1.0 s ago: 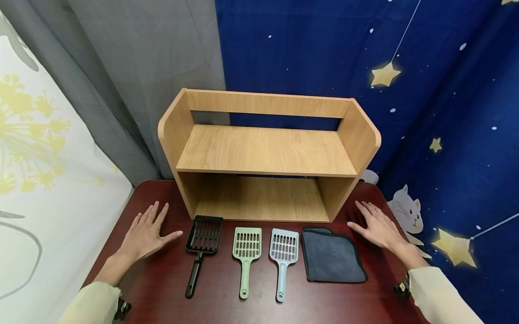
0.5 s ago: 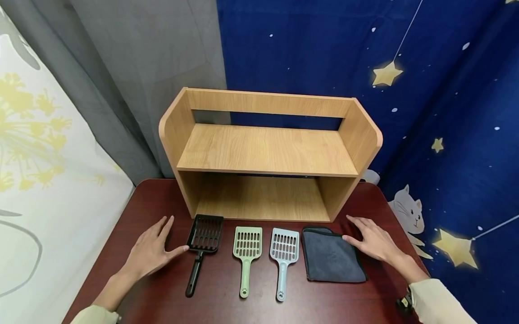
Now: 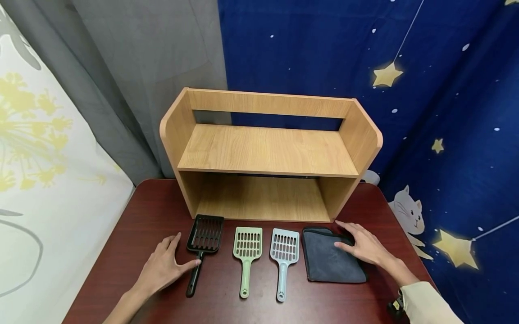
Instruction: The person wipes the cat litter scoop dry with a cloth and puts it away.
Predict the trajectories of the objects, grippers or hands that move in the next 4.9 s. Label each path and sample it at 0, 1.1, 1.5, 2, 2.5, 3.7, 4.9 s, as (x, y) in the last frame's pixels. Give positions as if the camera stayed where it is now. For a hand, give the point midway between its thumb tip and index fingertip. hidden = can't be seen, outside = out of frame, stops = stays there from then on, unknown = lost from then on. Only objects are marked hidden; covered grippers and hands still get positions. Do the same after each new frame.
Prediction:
black litter scoop: (204, 243) (204, 243) (204, 243) (205, 243) (206, 242) (230, 227) (263, 228)
dark gray folded cloth: (332, 257) (334, 259) (335, 259) (334, 255) (335, 260) (323, 232) (294, 223)
left hand: (184, 249) (189, 261) (191, 263) (191, 263) (186, 259) (207, 240) (255, 231)
right hand: (332, 234) (322, 235) (326, 233) (328, 235) (328, 239) (330, 219) (270, 222)

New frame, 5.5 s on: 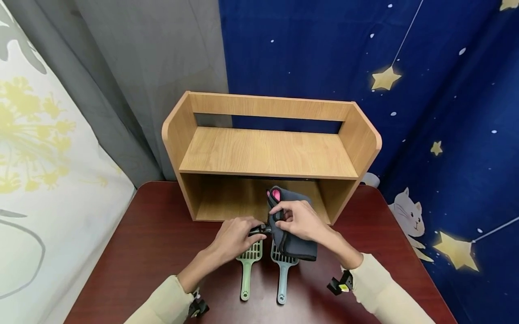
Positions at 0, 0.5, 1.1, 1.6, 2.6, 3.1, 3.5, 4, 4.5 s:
black litter scoop: (265, 229) (274, 229) (272, 233) (287, 242) (281, 236) (271, 219) (284, 219) (269, 218) (282, 219)
dark gray folded cloth: (293, 224) (310, 225) (308, 217) (275, 212) (289, 207) (308, 217) (310, 215) stops
left hand: (261, 233) (256, 233) (247, 236) (261, 243) (256, 236) (247, 226) (257, 224) (246, 223) (256, 224)
right hand: (269, 221) (290, 216) (305, 210) (283, 211) (296, 204) (313, 201) unknown

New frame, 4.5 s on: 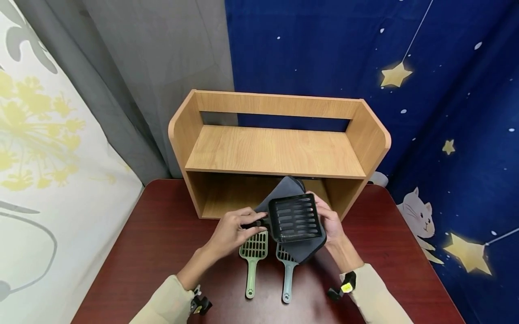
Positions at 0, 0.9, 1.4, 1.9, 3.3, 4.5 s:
black litter scoop: (287, 219) (259, 215) (263, 212) (266, 207) (266, 213) (255, 166)
dark gray folded cloth: (319, 216) (318, 223) (289, 233) (276, 241) (298, 229) (332, 240)
left hand: (261, 223) (235, 222) (244, 226) (249, 223) (244, 228) (228, 186)

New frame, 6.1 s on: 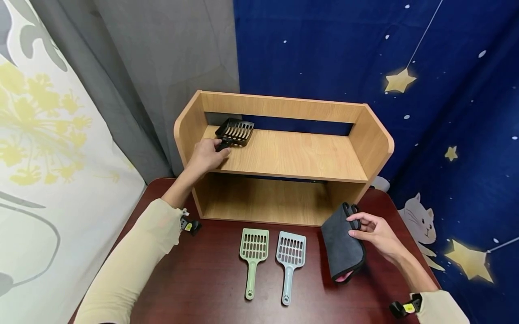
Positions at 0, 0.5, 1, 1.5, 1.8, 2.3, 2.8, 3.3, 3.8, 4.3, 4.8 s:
dark gray folded cloth: (342, 242) (341, 242) (341, 241) (336, 240) (333, 241) (330, 246) (329, 251) (328, 253) (329, 253) (331, 254) (330, 249)
left hand: (221, 144) (226, 145) (214, 143) (212, 167) (217, 196) (224, 229) (238, 253) (245, 257) (241, 256) (236, 258) (233, 256)
right hand: (346, 228) (344, 228) (342, 227) (336, 225) (333, 227) (330, 233) (328, 237) (328, 239) (329, 239) (332, 239) (333, 234)

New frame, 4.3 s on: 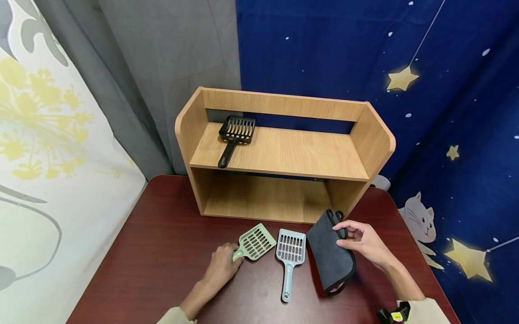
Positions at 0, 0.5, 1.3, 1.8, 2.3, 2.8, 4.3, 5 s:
green litter scoop: (251, 246) (249, 244) (268, 231) (271, 232) (279, 233) (275, 233) (292, 246) (282, 242)
dark gray folded cloth: (331, 252) (330, 247) (315, 228) (297, 231) (306, 232) (300, 230) (291, 215) (311, 226)
left hand: (237, 255) (233, 253) (250, 237) (269, 235) (266, 235) (271, 234) (273, 245) (262, 244)
right hand: (332, 237) (333, 232) (310, 212) (276, 220) (287, 221) (277, 220) (296, 217) (305, 218)

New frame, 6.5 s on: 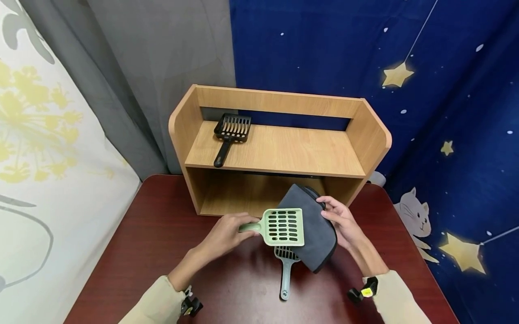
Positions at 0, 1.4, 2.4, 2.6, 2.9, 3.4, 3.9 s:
green litter scoop: (277, 227) (285, 221) (266, 217) (262, 213) (262, 211) (268, 209) (273, 204)
dark gray folded cloth: (311, 226) (298, 218) (326, 220) (328, 225) (315, 231) (292, 235) (275, 242)
left hand: (255, 231) (263, 223) (246, 222) (243, 221) (244, 219) (252, 217) (257, 214)
right hand: (315, 208) (308, 203) (337, 202) (332, 207) (316, 217) (289, 225) (273, 229)

